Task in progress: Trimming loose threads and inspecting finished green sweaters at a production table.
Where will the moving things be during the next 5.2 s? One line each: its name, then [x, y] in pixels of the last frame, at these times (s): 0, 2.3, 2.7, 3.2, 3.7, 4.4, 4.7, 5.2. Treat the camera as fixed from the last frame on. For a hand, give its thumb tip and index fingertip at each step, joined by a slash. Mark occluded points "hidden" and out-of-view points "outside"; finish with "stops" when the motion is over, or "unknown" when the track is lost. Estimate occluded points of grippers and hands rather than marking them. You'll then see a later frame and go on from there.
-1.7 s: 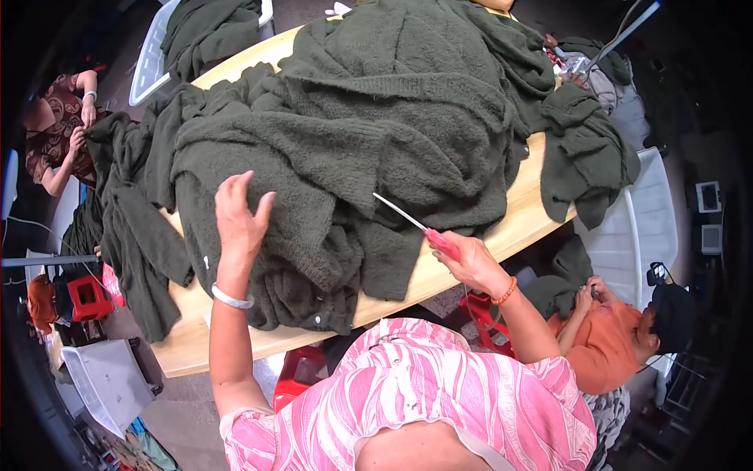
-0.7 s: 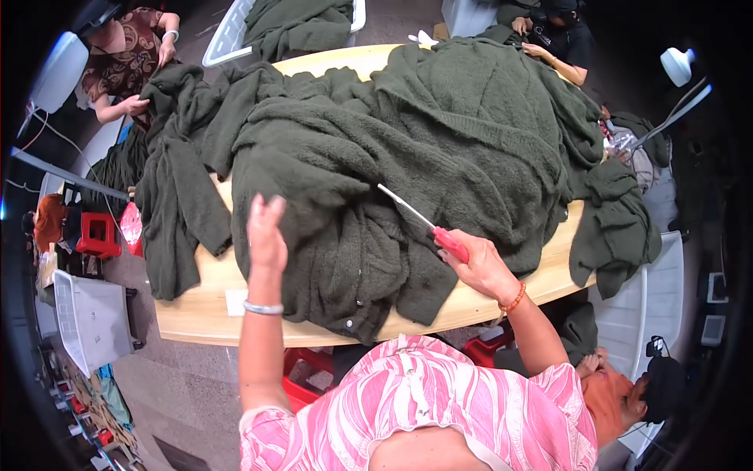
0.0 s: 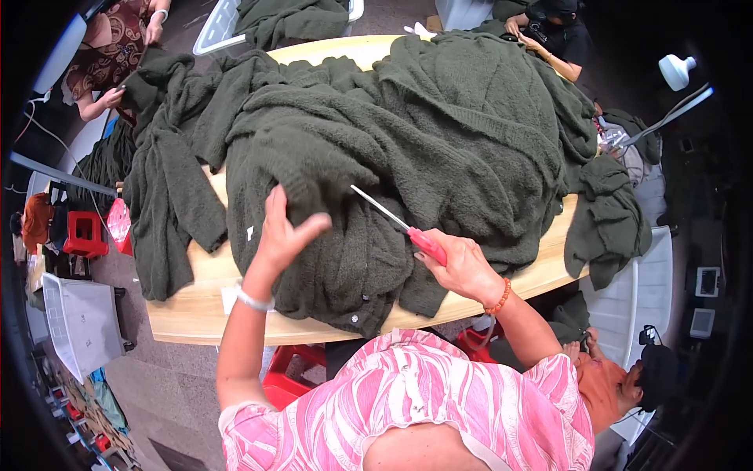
pink-handled thread trimmer: [409, 231] [427, 201] [429, 235] [419, 242] [428, 233] [424, 250] [429, 253] [434, 258]
green buttoned sweater: [312, 153] [380, 121] [376, 128] [368, 131] [373, 132] [370, 138] [373, 137] [382, 141]
left hand: [314, 216]/[294, 184] [369, 205]/[350, 180] [345, 158]/[353, 158] [332, 163]/[345, 161] [323, 193]/[323, 179] [356, 221]/[355, 215] [320, 194]/[335, 184] [349, 242]/[350, 243]
right hand: [421, 259]/[420, 241] [440, 228]/[445, 216] [449, 259]/[452, 248] [443, 263]/[449, 254] [447, 254]/[446, 241] [451, 273]/[453, 262] [451, 271]/[450, 259] [457, 281]/[461, 268]

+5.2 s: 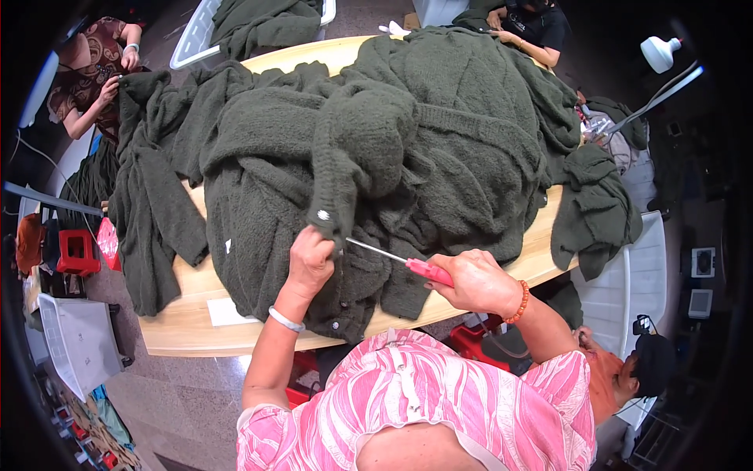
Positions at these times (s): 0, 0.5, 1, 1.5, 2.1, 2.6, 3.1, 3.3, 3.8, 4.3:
pink-handled thread trimmer: [408, 263] [404, 255] [419, 212] [312, 171] [386, 36] [520, 186] [482, 258] [482, 253] [487, 263] [480, 287]
green buttoned sweater: [353, 147] [357, 164] [330, 198] [312, 193] [345, 131] [435, 163] [423, 143] [429, 127] [426, 135] [419, 138]
left hand: [325, 250]/[326, 251] [340, 290]/[345, 288] [301, 330]/[298, 330] [396, 272]/[390, 264] [384, 287]/[378, 280] [432, 286]/[426, 266] [439, 196]/[428, 196] [443, 201]/[429, 208] [444, 234]/[423, 211] [414, 235]/[415, 230]
right hand: [433, 285]/[437, 271] [431, 272]/[430, 257] [434, 238]/[431, 218] [338, 215]/[347, 175] [374, 78]/[374, 66] [514, 208]/[522, 203] [483, 281]/[490, 269] [485, 279]/[494, 274] [488, 287]/[494, 277] [481, 311]/[486, 303]

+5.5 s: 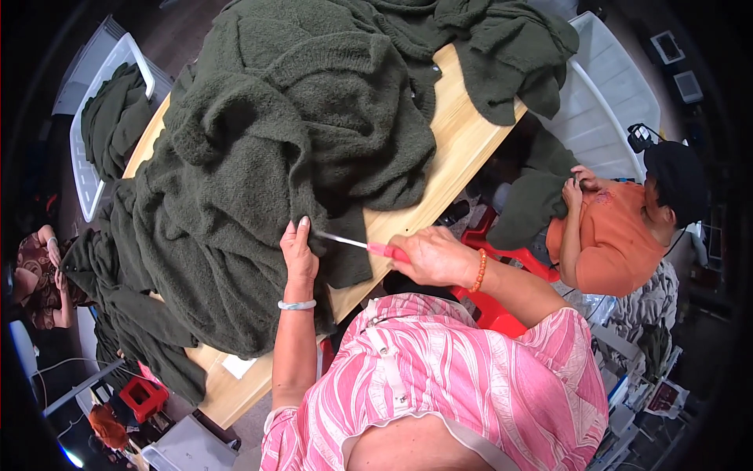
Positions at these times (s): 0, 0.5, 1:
pink-handled thread trimmer: [369, 247] [371, 247] [378, 207]
left hand: [302, 219]/[304, 211] [308, 221]/[297, 209] [298, 183]/[303, 180]
right hand: [395, 262]/[403, 251] [399, 262]/[402, 249] [400, 234]/[406, 218]

